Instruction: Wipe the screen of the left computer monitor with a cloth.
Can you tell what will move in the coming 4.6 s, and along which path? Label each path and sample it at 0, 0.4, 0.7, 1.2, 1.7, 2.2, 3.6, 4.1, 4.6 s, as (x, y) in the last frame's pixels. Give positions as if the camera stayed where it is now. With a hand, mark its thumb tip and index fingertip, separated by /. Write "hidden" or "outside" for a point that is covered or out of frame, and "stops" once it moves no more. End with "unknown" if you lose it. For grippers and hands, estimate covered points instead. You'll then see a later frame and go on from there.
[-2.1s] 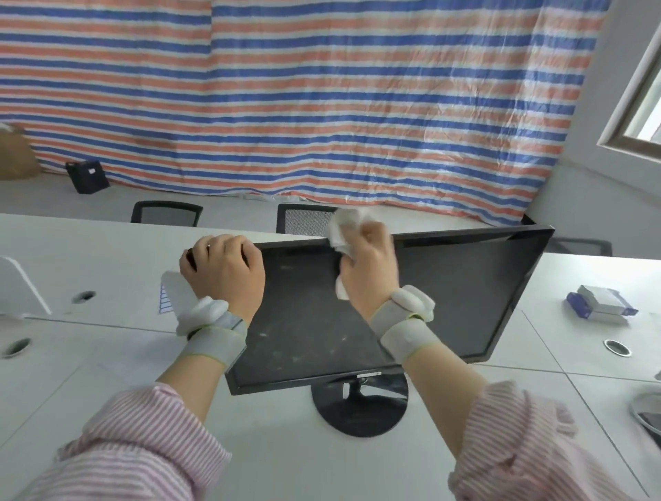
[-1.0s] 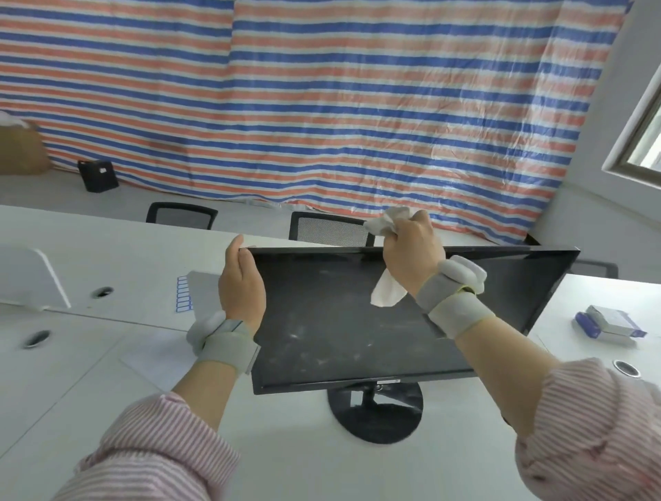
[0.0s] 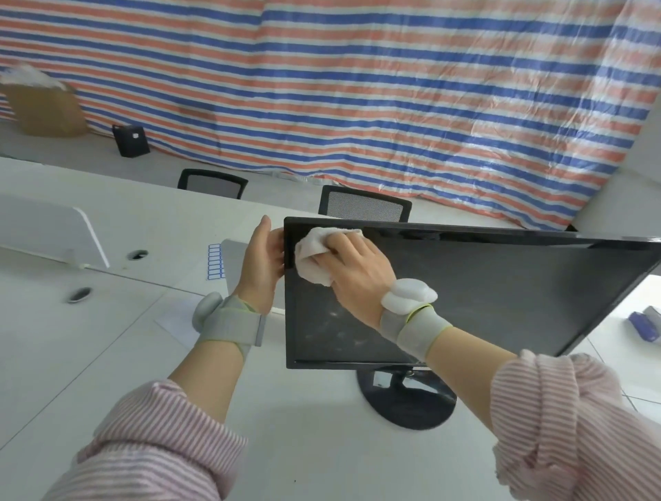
white cloth: (314, 253) (324, 299) (304, 288) (296, 262) (297, 301) (371, 248) (436, 333) (441, 352) (473, 317)
left hand: (268, 218)/(306, 229) (280, 213)/(285, 216) (281, 209)/(296, 234) (281, 214)/(295, 238) (283, 211)/(290, 238) (302, 206)/(300, 207) (378, 213)/(368, 231) (374, 212)/(367, 232) (461, 218)/(451, 236)
right hand: (333, 272)/(319, 252) (341, 320)/(320, 299) (323, 307)/(305, 290) (317, 279)/(298, 252) (323, 316)/(299, 294) (394, 254)/(367, 240) (452, 344)/(436, 333) (454, 372)/(442, 355) (490, 335)/(470, 322)

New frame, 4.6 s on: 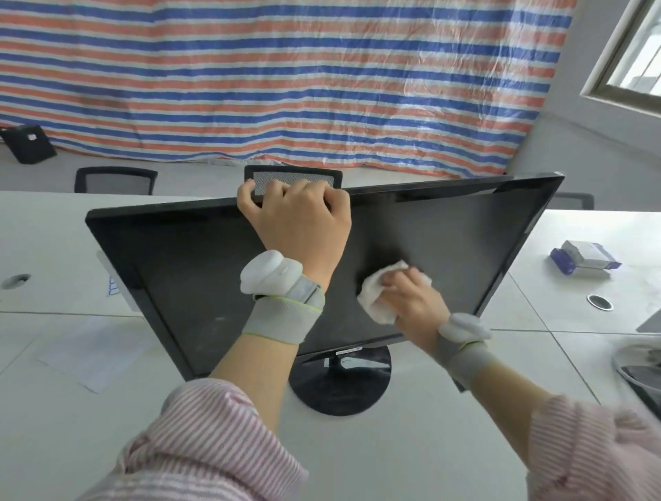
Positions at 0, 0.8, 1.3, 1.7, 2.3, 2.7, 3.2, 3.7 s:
white cloth: (379, 292) (435, 328) (434, 307) (458, 254) (521, 225) (487, 292) (466, 295) (479, 318)
left hand: (325, 184)/(324, 208) (414, 179)/(404, 200) (443, 173)/(428, 194) (443, 174)/(426, 198) (436, 176)/(422, 203) (434, 174)/(420, 201) (442, 181)/(428, 194) (424, 330)/(419, 323)
right hand: (398, 308)/(377, 298) (456, 339)/(429, 334) (449, 313)/(429, 306) (479, 262)/(452, 255) (529, 238)/(522, 223) (506, 303)/(485, 296) (479, 302)/(457, 297) (495, 316)/(486, 298)

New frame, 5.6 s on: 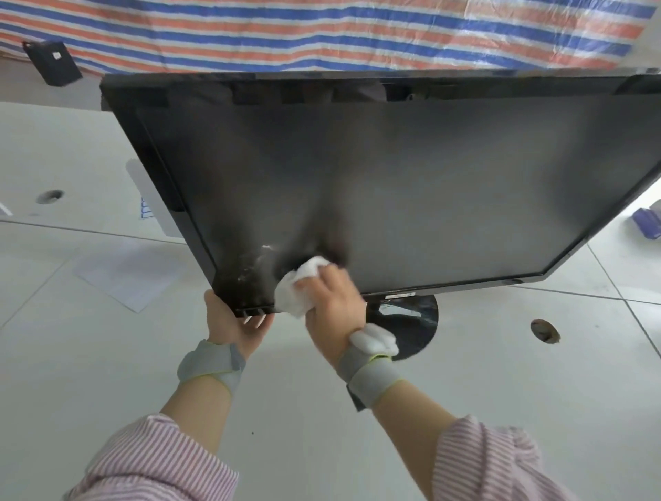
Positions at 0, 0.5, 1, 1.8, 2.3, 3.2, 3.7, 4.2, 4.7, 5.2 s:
white cloth: (297, 287) (267, 232) (200, 213) (236, 311) (373, 307) (343, 362) (301, 331) (295, 330) (433, 315) (295, 329)
left hand: (230, 284)/(248, 281) (235, 288)/(250, 296) (234, 286)/(248, 298) (235, 296)/(249, 297) (229, 289)/(247, 299) (319, 340)/(323, 338) (258, 323)/(267, 319) (268, 309)/(274, 305) (315, 301)/(315, 300) (275, 311)/(286, 305)
right hand: (315, 303)/(299, 286) (277, 245)/(259, 227) (228, 247)/(200, 204) (254, 317)/(233, 308) (393, 313)/(369, 304) (350, 337)/(338, 333) (296, 319)/(290, 327) (296, 306)/(290, 315) (438, 292)/(435, 302) (297, 296)/(290, 317)

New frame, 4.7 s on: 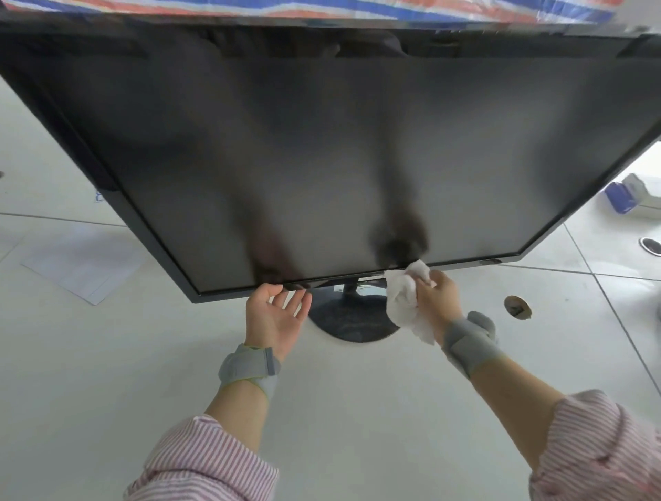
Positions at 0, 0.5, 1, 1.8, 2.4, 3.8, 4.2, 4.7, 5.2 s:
white cloth: (406, 297) (264, 317) (271, 314) (380, 293) (509, 277) (412, 228) (470, 195) (252, 220) (120, 221)
left hand: (283, 288)/(284, 287) (240, 300)/(252, 294) (248, 295)/(258, 288) (297, 288)/(295, 288) (360, 274)/(361, 270) (241, 298)/(250, 293) (199, 291)/(231, 290) (176, 285)/(203, 283) (186, 289)/(202, 287)
right hand: (410, 274)/(408, 284) (265, 283)/(258, 305) (281, 286)/(268, 299) (388, 273)/(382, 283) (518, 257)/(514, 260) (414, 237)/(400, 218) (477, 204)/(483, 181) (277, 237)/(236, 214) (142, 229)/(125, 228)

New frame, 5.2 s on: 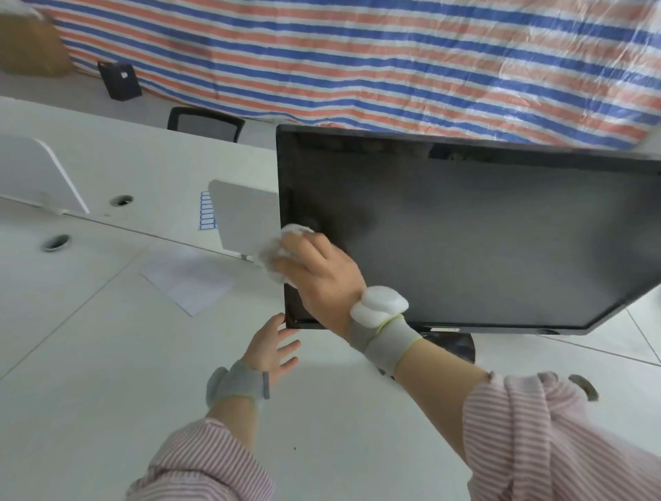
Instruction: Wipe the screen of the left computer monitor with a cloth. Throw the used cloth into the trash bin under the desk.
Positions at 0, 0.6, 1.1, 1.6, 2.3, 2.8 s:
white cloth: (279, 251) (317, 329) (451, 338) (581, 365) outside outside
left hand: (284, 313)/(292, 313) (286, 313)/(300, 315) (315, 331)/(335, 320) (403, 339)/(413, 336) outside outside
right hand: (294, 259)/(279, 257) (331, 343)/(319, 342) (471, 345)/(444, 347) (598, 358)/(582, 343) outside outside

